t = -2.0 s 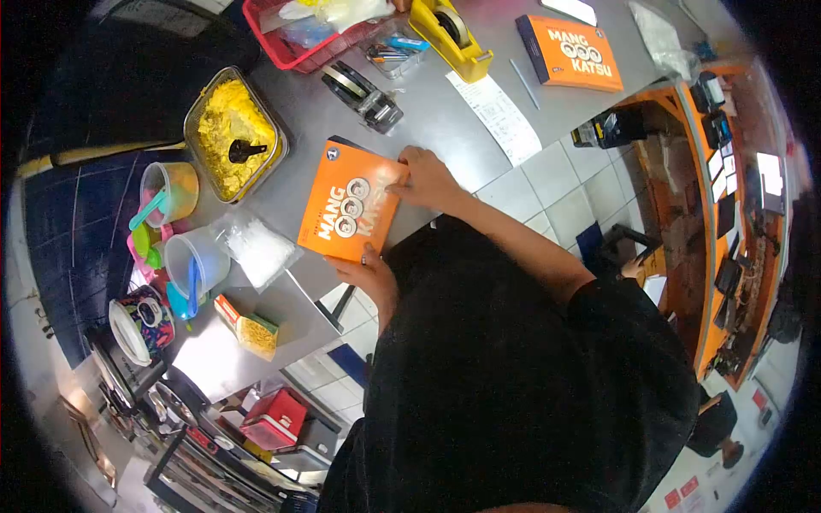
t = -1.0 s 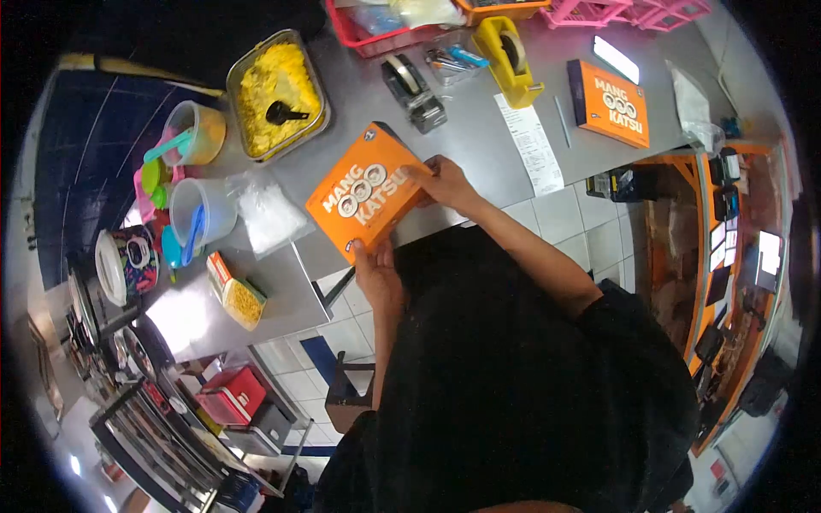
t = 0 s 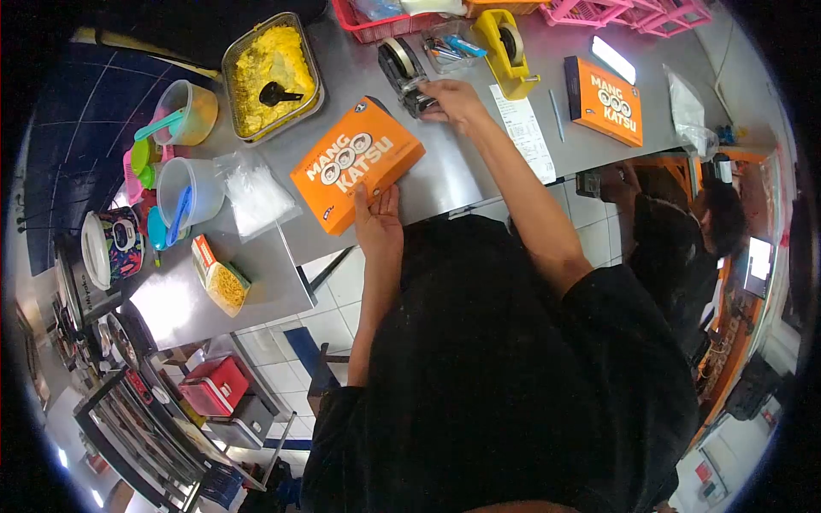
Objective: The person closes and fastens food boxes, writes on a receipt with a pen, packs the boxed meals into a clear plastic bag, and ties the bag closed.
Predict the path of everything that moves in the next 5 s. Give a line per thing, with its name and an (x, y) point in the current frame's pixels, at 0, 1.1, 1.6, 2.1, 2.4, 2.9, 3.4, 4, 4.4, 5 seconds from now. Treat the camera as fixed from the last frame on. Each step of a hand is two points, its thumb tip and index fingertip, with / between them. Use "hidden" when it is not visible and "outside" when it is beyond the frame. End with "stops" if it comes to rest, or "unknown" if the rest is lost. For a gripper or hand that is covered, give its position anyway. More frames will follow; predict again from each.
orange Mang Katsu box: (357, 164) (358, 155) (375, 149) (370, 145) (368, 146) (382, 149) (591, 96) (608, 87) stops
small cream clamshell food box: (221, 277) (221, 277) (221, 277) (221, 277) (221, 277) (221, 277) (221, 277) (221, 277) (227, 287) (349, 183)
left hand: (359, 187)/(364, 180) (354, 177)/(370, 172) (353, 175)/(371, 172) (358, 171)/(378, 173) (361, 172)/(377, 168) (383, 196)/(402, 189) (379, 225)/(388, 209) (226, 312)/(226, 311) (241, 313)/(246, 309) (350, 227)/(351, 221)
right hand: (420, 87)/(420, 91) (388, 187)/(389, 186) (387, 181)/(389, 176) (388, 173)/(390, 167) (388, 174)/(389, 160) (391, 170)/(397, 153) (609, 136)/(603, 131) (616, 104)/(625, 113) (347, 211)/(347, 197) (375, 166)/(380, 171)

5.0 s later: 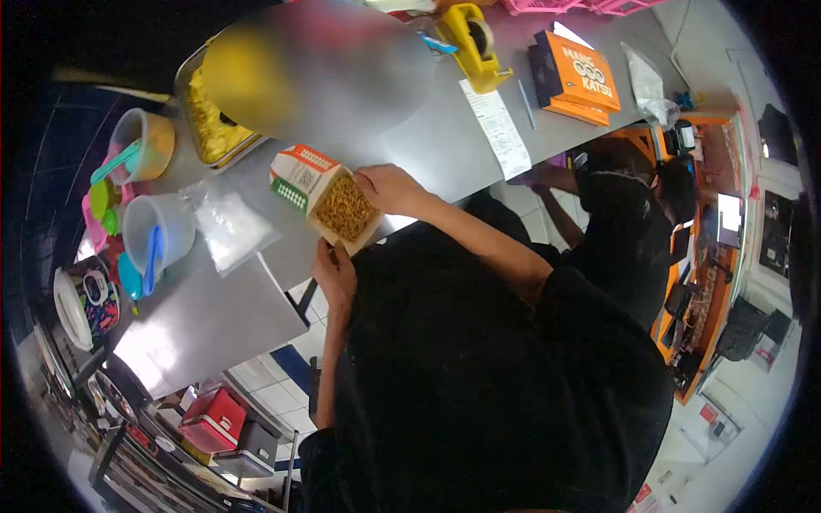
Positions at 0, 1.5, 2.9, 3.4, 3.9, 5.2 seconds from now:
small cream clamshell food box: (327, 198) (380, 167) (369, 166) (370, 163) (378, 171) (620, 76)
left hand: (337, 244)/(335, 238) (370, 208)/(390, 171) (388, 192)/(359, 146) (387, 192)/(354, 133) (388, 189)/(361, 140) (629, 92)/(644, 65)
right hand: (356, 178)/(360, 182) (396, 218)/(398, 199) (390, 89)/(392, 93) (401, 113)/(401, 115) (411, 184)/(405, 183) (739, 171)/(740, 172)

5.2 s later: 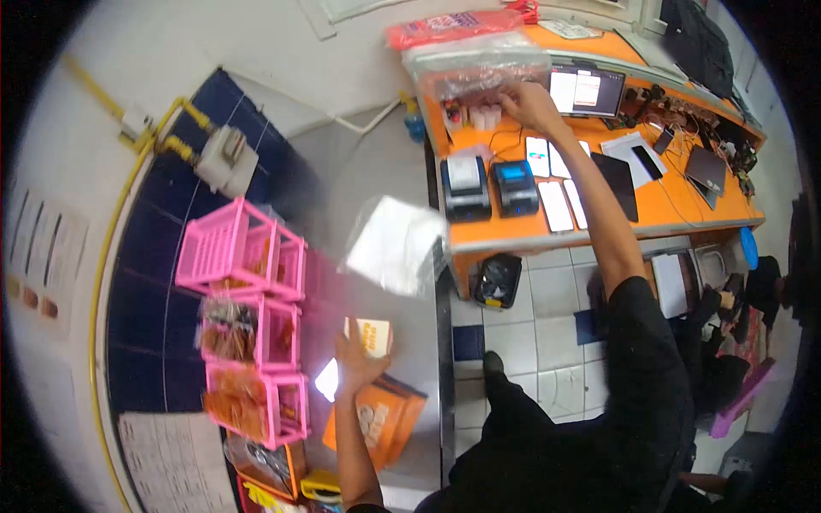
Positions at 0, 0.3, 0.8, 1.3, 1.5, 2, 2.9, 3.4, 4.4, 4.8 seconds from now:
small cream clamshell food box: (369, 339) (377, 325) stops
clear plastic carrier bag: hidden hidden hidden hidden hidden hidden (384, 371) (537, 465) (549, 450) (579, 473)
left hand: (384, 359)/(347, 317) (393, 342)/(356, 302) (396, 325)/(362, 294) (393, 307)/(357, 281) (390, 306)/(354, 284) (379, 310)/(351, 296) (458, 438)/(422, 426) (584, 464)/(560, 472) (596, 443)/(592, 438) (553, 474)/(550, 468)
right hand: (502, 98)/(503, 92) (484, 51)/(477, 38) (457, 32)/(464, 16) (454, 45)/(465, 31) (450, 42)/(466, 29) (483, 87)/(488, 79) (380, 329)/(383, 329) (500, 465)/(506, 449) (488, 472)/(490, 455) (567, 467)/(559, 474)

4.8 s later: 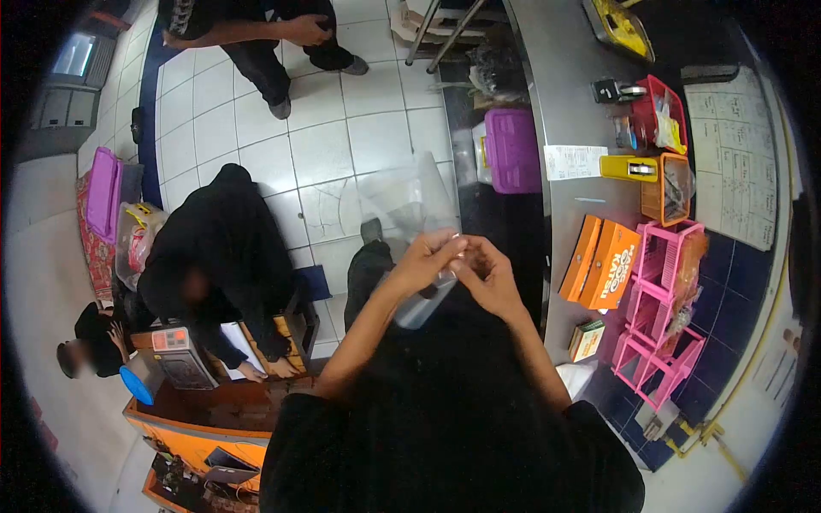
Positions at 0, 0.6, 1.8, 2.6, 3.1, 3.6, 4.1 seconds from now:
clear plastic carrier bag: (410, 231) (387, 241) (394, 252) (408, 284) (383, 287) (380, 249) (374, 258)
left hand: (464, 244)/(467, 250) (444, 242)/(438, 260) (422, 261)/(396, 233) (401, 284)/(390, 282) (360, 263)/(363, 260) (365, 255)/(365, 254) (355, 247)/(352, 249)
right hand: (454, 265)/(456, 245) (446, 262)/(448, 257) (461, 259)/(461, 267) (465, 259)/(467, 250) (419, 300)/(414, 298) (437, 252)/(437, 244) (431, 256)/(433, 253)

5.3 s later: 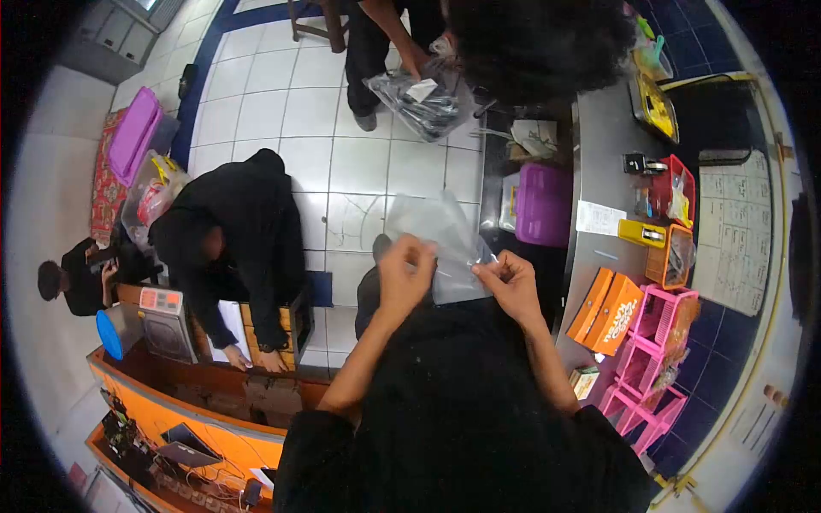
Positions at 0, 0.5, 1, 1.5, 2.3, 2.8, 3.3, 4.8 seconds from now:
clear plastic carrier bag: (443, 246) (439, 260) (451, 255) (458, 254) (457, 234) (447, 243) (477, 278) (524, 380)
left hand: (432, 249)/(421, 254) (476, 274)/(466, 285) (441, 262)/(430, 272) (457, 256)/(446, 240) (449, 237)/(442, 232) (448, 246)/(457, 234) (460, 250)/(467, 240) (563, 345)/(567, 359)
right hand: (475, 270)/(490, 278) (465, 290)/(476, 288) (505, 259)/(518, 270) (493, 267)/(508, 278) (512, 269)/(539, 247) (487, 246)/(503, 232) (523, 244)/(529, 247) (524, 395)/(518, 403)

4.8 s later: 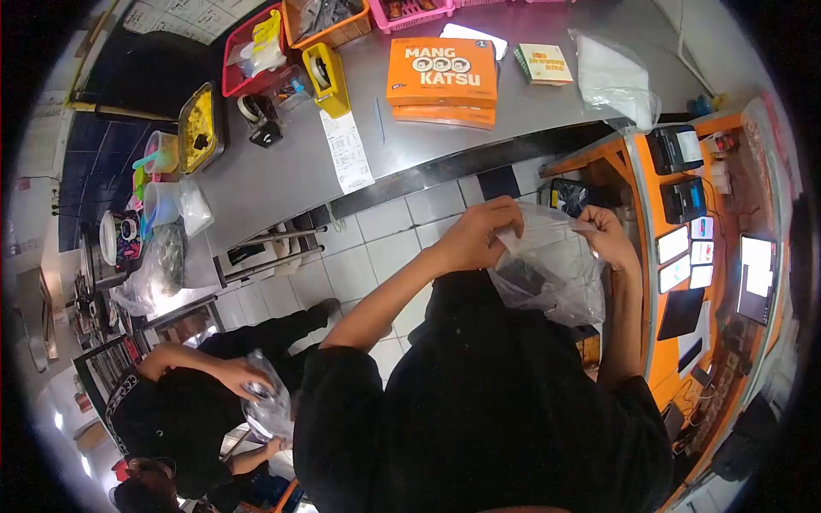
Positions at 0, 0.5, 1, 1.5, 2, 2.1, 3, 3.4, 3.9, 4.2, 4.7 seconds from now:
orange Mang Katsu box: (443, 69) (443, 69) (443, 69) (443, 69) (443, 69) (443, 69) (443, 72) (442, 82) outside outside (578, 25)
clear plastic carrier bag: (549, 264) (554, 245) (548, 225) (637, 162) (556, 237) (554, 229) (574, 166) (598, 116) outside outside outside
left hand: (498, 240)/(515, 230) (501, 216)/(483, 207) (530, 193)/(526, 191) (500, 118)/(494, 108) (490, 204)/(496, 212) (485, 194)/(491, 202) (428, 56)/(418, 63) (406, 62)/(396, 60) outside outside (572, 16)/(543, 5)
right hand: (572, 222)/(582, 231) (604, 211)/(606, 221) (557, 213)/(569, 189) (691, 174)/(697, 166) (607, 250)/(600, 246) (608, 250)/(601, 248) (630, 163)/(627, 175) (667, 112)/(661, 124) unknown

